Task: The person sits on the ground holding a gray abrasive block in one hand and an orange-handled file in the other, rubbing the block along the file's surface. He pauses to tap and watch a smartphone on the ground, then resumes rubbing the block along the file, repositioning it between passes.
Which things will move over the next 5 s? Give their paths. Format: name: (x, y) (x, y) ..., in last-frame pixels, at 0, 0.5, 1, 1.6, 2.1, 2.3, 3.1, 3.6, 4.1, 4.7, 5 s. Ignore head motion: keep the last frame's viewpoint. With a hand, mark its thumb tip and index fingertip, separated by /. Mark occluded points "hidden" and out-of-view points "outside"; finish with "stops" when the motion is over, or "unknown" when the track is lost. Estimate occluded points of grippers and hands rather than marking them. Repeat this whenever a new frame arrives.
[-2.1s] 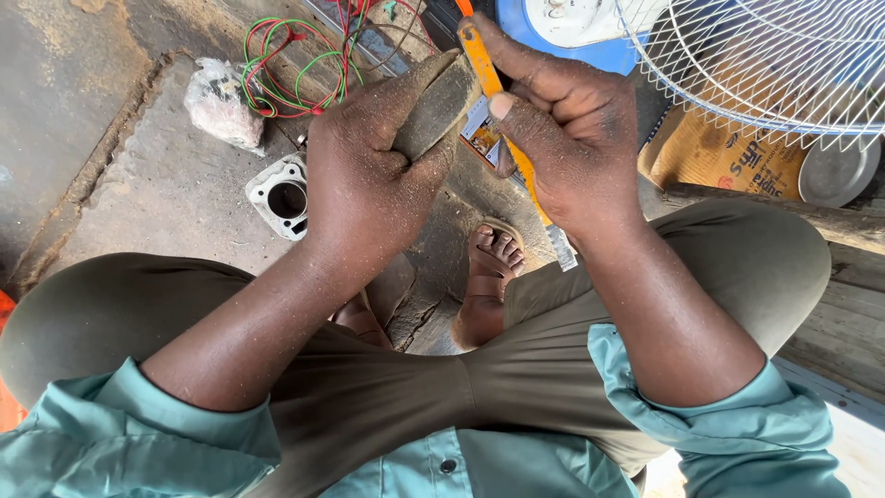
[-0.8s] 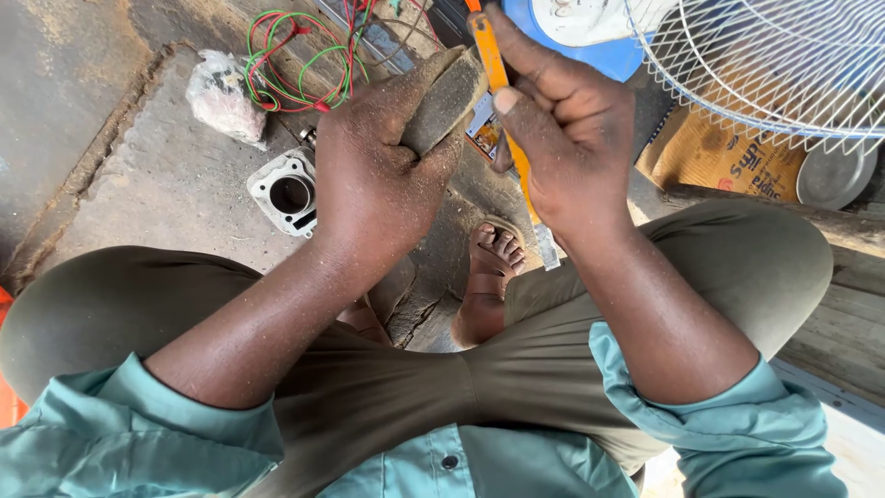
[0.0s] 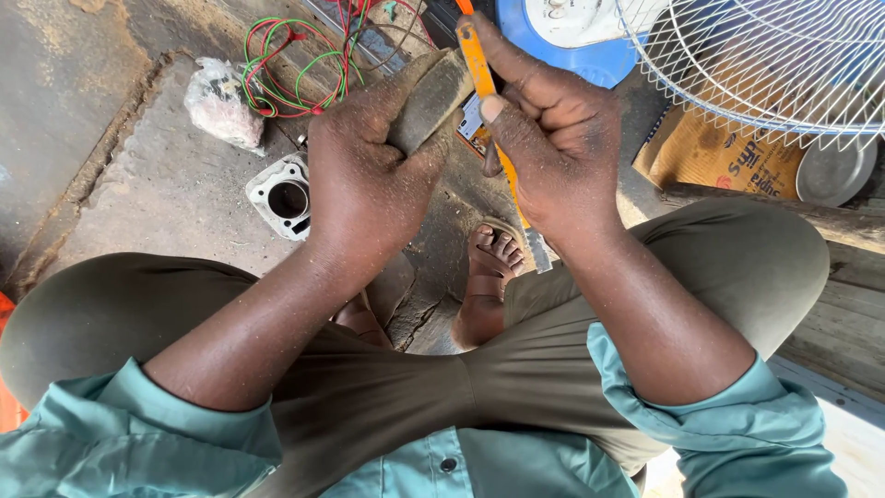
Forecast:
gray abrasive block: (430, 105) (414, 97) (424, 106) (420, 103) (427, 106) (416, 101) (412, 100) (426, 114) (425, 108) (400, 91) (408, 103)
thin orange file blade: (495, 122) (484, 129) (491, 128) (487, 129) (491, 121) (481, 127) (475, 126) (488, 131) (487, 122) (475, 124) (476, 137)
left hand: (449, 124)/(438, 57) (447, 117)/(434, 63) (452, 120)/(441, 56) (451, 117)/(435, 55) (443, 129)/(437, 55) (443, 122)/(431, 53) (441, 124)/(432, 59) (442, 137)/(438, 63) (447, 129)/(434, 52) (440, 106)/(431, 71) (444, 116)/(434, 70)
right hand: (482, 108)/(480, 41) (476, 110)/(471, 41) (477, 109)/(475, 42) (483, 108)/(483, 45) (481, 108)/(480, 47) (479, 104)/(478, 42) (469, 112)/(460, 51) (479, 107)/(474, 42) (479, 106)/(476, 37) (472, 117)/(459, 55) (472, 118)/(460, 56)

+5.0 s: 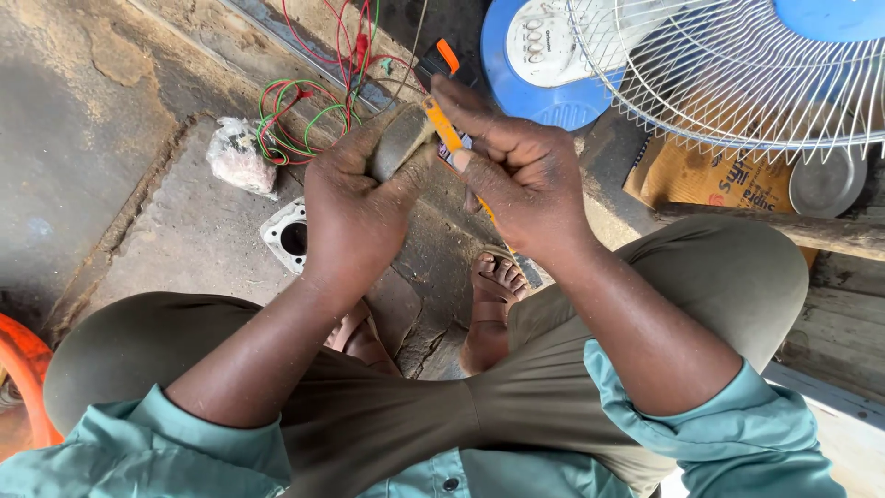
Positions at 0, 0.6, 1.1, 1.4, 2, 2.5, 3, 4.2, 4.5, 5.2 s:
gray abrasive block: (401, 142) (392, 131) (454, 112) (432, 116) (435, 120) (436, 119) (440, 121) (441, 124) stops
thin orange file blade: (466, 169) (467, 160) (520, 112) (455, 182) (429, 196) (421, 194) (425, 197) (427, 220) (426, 218) (427, 190)
left hand: (434, 153)/(424, 112) (430, 144)/(427, 109) (428, 146)/(444, 84) (420, 149)/(425, 77) (426, 154)/(438, 76) (425, 152)/(436, 81) (431, 152)/(440, 81) (432, 149)/(453, 76) (436, 151)/(454, 77) (436, 148)/(457, 85)
right hand: (462, 152)/(447, 97) (455, 140)/(444, 81) (508, 78)/(504, 43) (448, 171)/(462, 154) (437, 182)/(485, 145) (418, 184)/(468, 140) (432, 175)/(478, 139) (436, 195)/(478, 146) (441, 193)/(489, 164) (425, 182)/(471, 134)

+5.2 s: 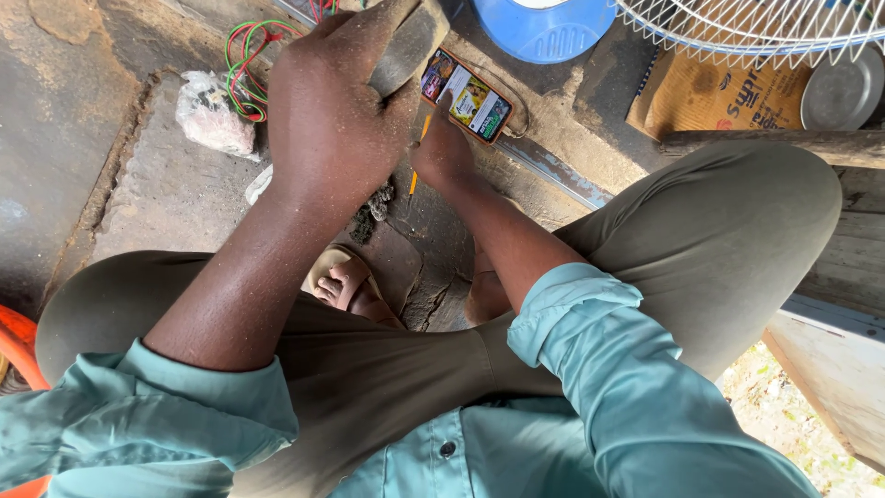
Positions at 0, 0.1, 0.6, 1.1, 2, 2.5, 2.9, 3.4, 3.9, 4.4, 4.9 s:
thin orange file blade: (419, 155) (417, 179) (427, 156) (426, 179) stops
left hand: (402, 79)/outside (405, 83)/outside (402, 82)/outside (415, 81)/outside (416, 86)/outside (415, 84)/outside (409, 87)/(413, 1) (416, 87)/outside (411, 89)/(418, 7) (417, 86)/outside (417, 94)/(423, 5)
right hand: (415, 147)/(459, 90) (425, 153)/(477, 104) (425, 143)/(460, 80) (437, 158)/(492, 127) (435, 163)/(488, 116) (436, 154)/(488, 110) (435, 150)/(476, 98) (433, 155)/(483, 115) (425, 153)/(467, 100) (427, 146)/(483, 109) (426, 155)/(474, 106)

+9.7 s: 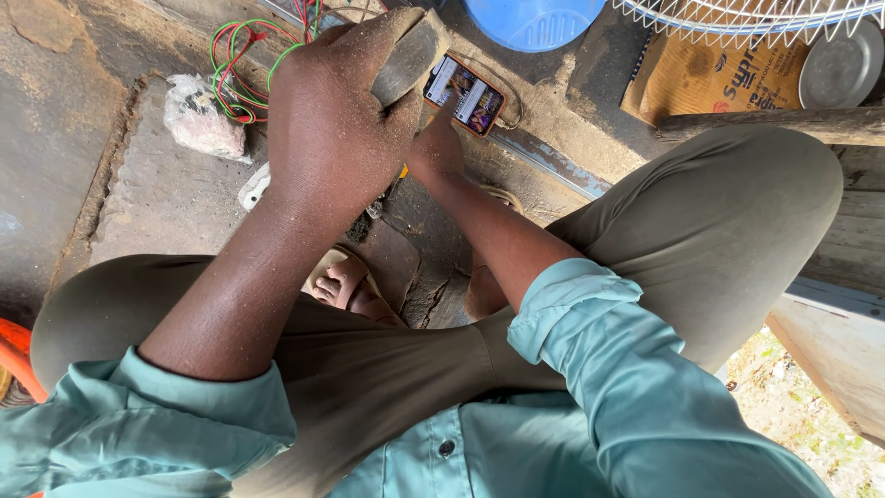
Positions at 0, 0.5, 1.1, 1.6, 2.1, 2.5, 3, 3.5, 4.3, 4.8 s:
gray abrasive block: (408, 59) (408, 62) (409, 67) (409, 69) (403, 72) (382, 61) (358, 78) (323, 83) (229, 38) (208, 21)
thin orange file blade: (405, 169) (402, 164) (401, 166) (410, 177) (402, 177) (404, 189) (401, 163) (369, 180) (363, 64) outside
left hand: (413, 90)/(415, 7) (413, 96)/(413, 12) (416, 97)/(415, 19) (415, 98)/(414, 18) (409, 100)/(408, 24) (389, 94)/(383, 23) (356, 116)/(363, 78) (325, 123)/(322, 86) (242, 105)/(235, 55) (106, 96)/(106, 93)
right hand: (421, 140)/(465, 91) (415, 135)/(456, 89) (396, 132)/(455, 92) (426, 147)/(478, 115) (395, 141)/(453, 102) (389, 148)/(437, 108) (389, 176)/(401, 134) (365, 192)/(356, 186) (333, 179)/(342, 169) outside

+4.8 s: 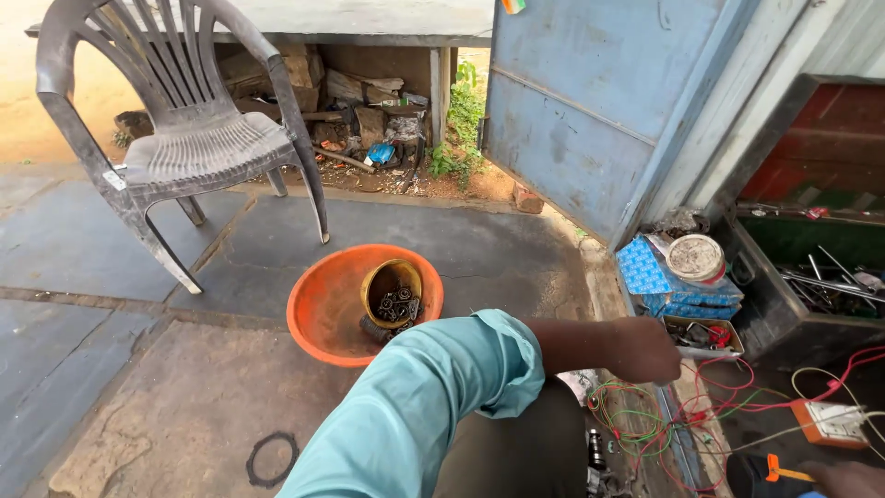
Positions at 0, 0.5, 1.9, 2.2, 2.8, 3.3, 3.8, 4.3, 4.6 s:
gray abrasive block: (754, 432) (735, 404) (679, 390) (685, 393) (699, 397) (701, 397) (700, 397) (694, 405) (655, 423)
thin orange file blade: (798, 476) (761, 417) (714, 410) (721, 412) (732, 419) (734, 420) (734, 421) (732, 417) (773, 362)
left hand: (656, 370)/(656, 369) (719, 438)/(761, 431) (663, 412)/(696, 406) (666, 416)/(660, 409) (673, 415)/(689, 421) (669, 415)/(673, 416) (675, 418)/(679, 421) (659, 429)/(671, 425) (635, 424)/(645, 416)
right hand: (814, 486)/(806, 471) (739, 445)/(743, 409) (719, 418)/(705, 397) (725, 418)/(716, 397) (743, 431)/(728, 398) (740, 430)/(731, 406) (742, 432)/(732, 406) (744, 417)/(740, 407) (828, 326)/(725, 265)

